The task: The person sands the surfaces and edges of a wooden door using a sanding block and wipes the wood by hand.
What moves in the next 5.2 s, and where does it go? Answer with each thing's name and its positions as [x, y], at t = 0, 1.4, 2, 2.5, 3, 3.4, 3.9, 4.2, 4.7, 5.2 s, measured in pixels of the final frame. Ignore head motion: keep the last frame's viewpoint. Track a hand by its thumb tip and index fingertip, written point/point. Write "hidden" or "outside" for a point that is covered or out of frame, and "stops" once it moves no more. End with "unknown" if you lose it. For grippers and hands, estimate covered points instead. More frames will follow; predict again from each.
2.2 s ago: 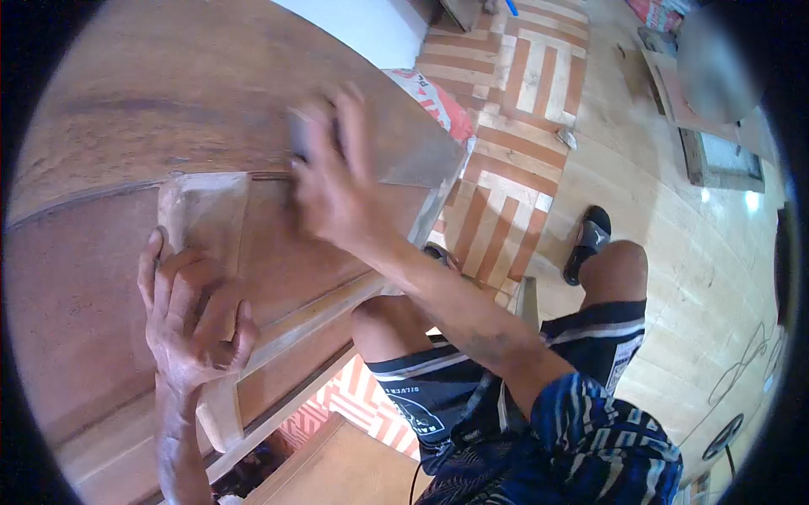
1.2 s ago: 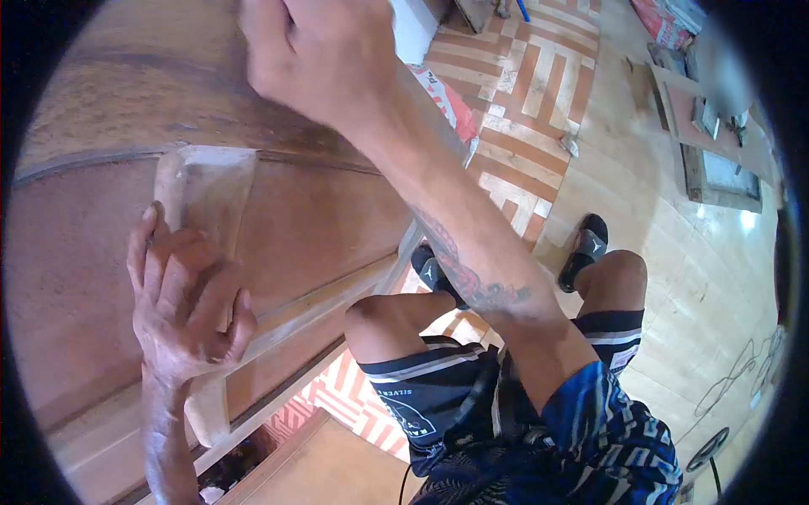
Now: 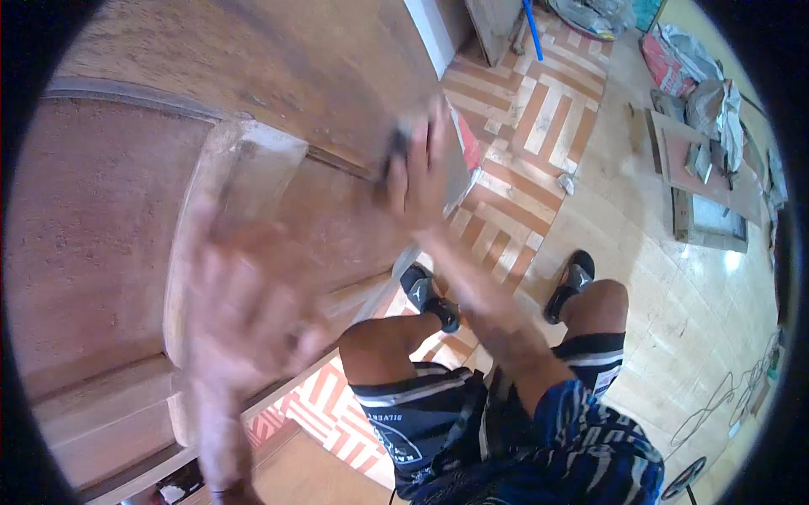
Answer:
sanding block: [399, 146] hidden hidden hidden hidden [423, 76] [418, 139] [416, 168] [443, 151] [415, 113]
left hand: [304, 295]/[304, 279] [422, 228]/[409, 209] [435, 253]/[433, 231] [404, 240]/[403, 231] [408, 251]/[415, 232] [401, 265]/[408, 247] [412, 256]/[420, 240] [410, 259]/[419, 249] [418, 249]/[427, 231] [428, 252]/[438, 236]
right hand: [398, 156]/[416, 112] [306, 30]/outside [280, 2]/outside [411, 28]/outside [406, 124]/[431, 73] [425, 80]/[451, 33] [369, 39]/outside [409, 172]/[437, 137] [451, 134]/[471, 117] [428, 92]/[452, 58]

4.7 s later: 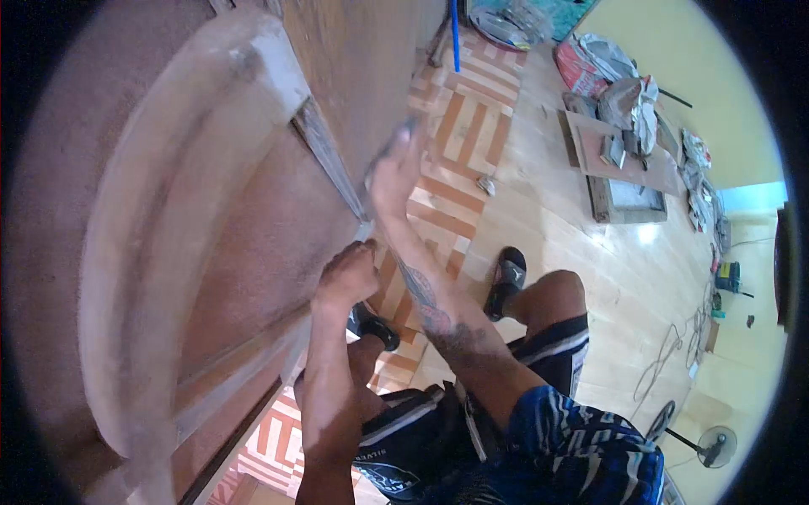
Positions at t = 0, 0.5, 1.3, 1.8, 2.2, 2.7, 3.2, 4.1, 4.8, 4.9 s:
sanding block: [392, 151] [391, 100] [385, 143] [385, 177] [362, 134] [354, 82] [368, 125] [380, 163] [352, 40] [355, 37]
left hand: [365, 261]/[370, 242] [371, 265]/[378, 247] [350, 277]/[359, 262] [356, 275]/[362, 257] [356, 278]/[365, 256] [360, 274]/[365, 259] [356, 273]/[363, 262] [351, 274]/[357, 257] [351, 267]/[359, 251] [358, 271]/[366, 254]
right hand: [405, 132]/[419, 117] [412, 77]/[436, 48] [399, 122]/[418, 101] [388, 174]/[404, 156] [355, 157]/[402, 105] [343, 115]/[382, 42] [351, 35]/outside [378, 165]/[405, 138] [363, 35]/outside [366, 32]/outside

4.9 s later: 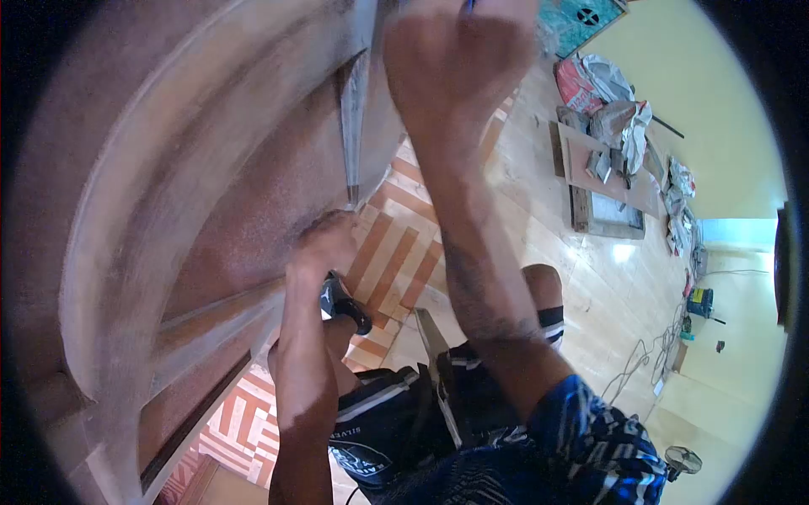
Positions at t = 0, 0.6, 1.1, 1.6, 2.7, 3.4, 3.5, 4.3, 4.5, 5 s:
sanding block: [409, 8] [422, 1] [399, 2] [419, 20] [401, 56] [411, 184] [440, 190] [521, 203] [532, 205] [552, 199]
left hand: [346, 241]/[355, 226] [342, 241]/[348, 229] [349, 245]/[356, 234] [344, 249]/[353, 237] [347, 252]/[350, 243] [330, 254]/[333, 239] [345, 261]/[346, 244] [482, 12]/outside [421, 114]/[466, 62] [424, 237]/[416, 234]
right hand: [421, 6]/outside outside outside [437, 17]/outside [414, 53]/[445, 23] [413, 187]/[421, 160] [446, 192]/[442, 165] [544, 199]/[517, 180] [554, 199]/[530, 180] [567, 200]/[554, 185]

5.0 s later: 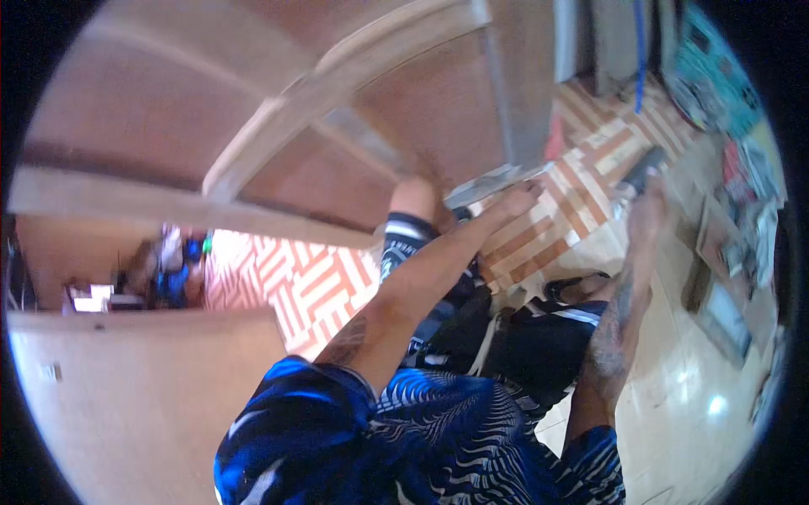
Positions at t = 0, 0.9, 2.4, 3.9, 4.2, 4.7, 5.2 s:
sanding block: [638, 174] [563, 188] [529, 199] [536, 185] [536, 188] [542, 185] [554, 178]
left hand: [542, 181]/[541, 187] [557, 162]/[564, 172] [508, 195]/[520, 186] [518, 203]/[527, 178] [514, 202]/[525, 178] [517, 205]/[531, 180] [519, 33]/outside
right hand: [647, 174]/[645, 167] [566, 181]/[559, 175] [544, 193]/[539, 184] [553, 170]/[531, 176] [545, 174]/[530, 178] [546, 172]/[535, 173] [559, 166]/[546, 167]

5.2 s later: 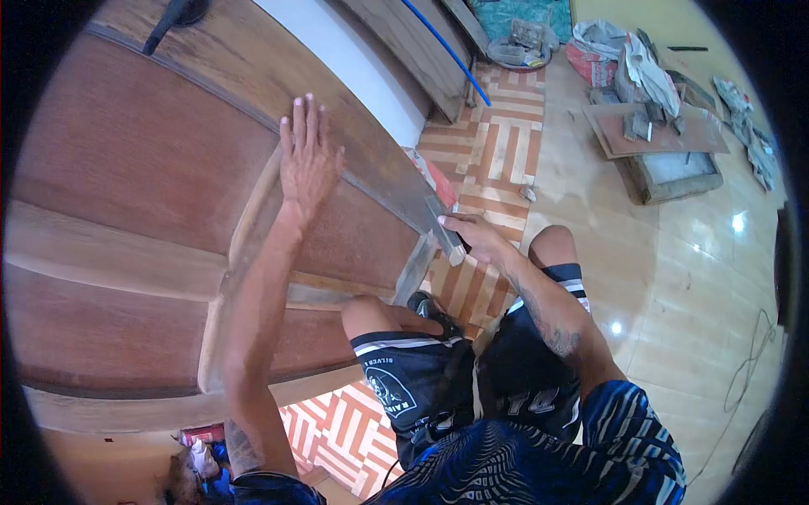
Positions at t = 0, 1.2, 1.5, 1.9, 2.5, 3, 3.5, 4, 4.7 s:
left hand: [341, 149]/[326, 107] [309, 182]/[308, 139] [308, 188]/[298, 143] [308, 186]/[292, 143] [304, 188]/[294, 147] [296, 186]/[288, 147] [294, 184]/[287, 144] [296, 184]/[290, 145] [294, 175]/[290, 141]

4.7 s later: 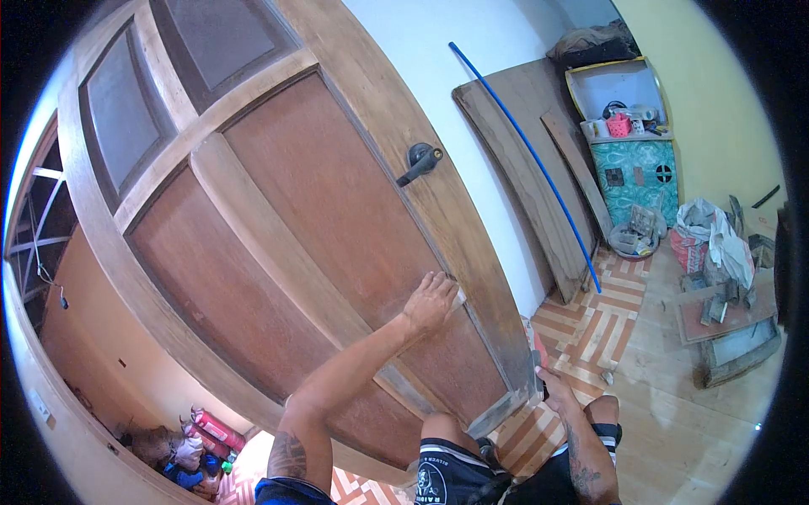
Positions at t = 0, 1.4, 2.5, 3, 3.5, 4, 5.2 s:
left hand: [449, 306]/[455, 284] [455, 296]/[463, 270] unknown

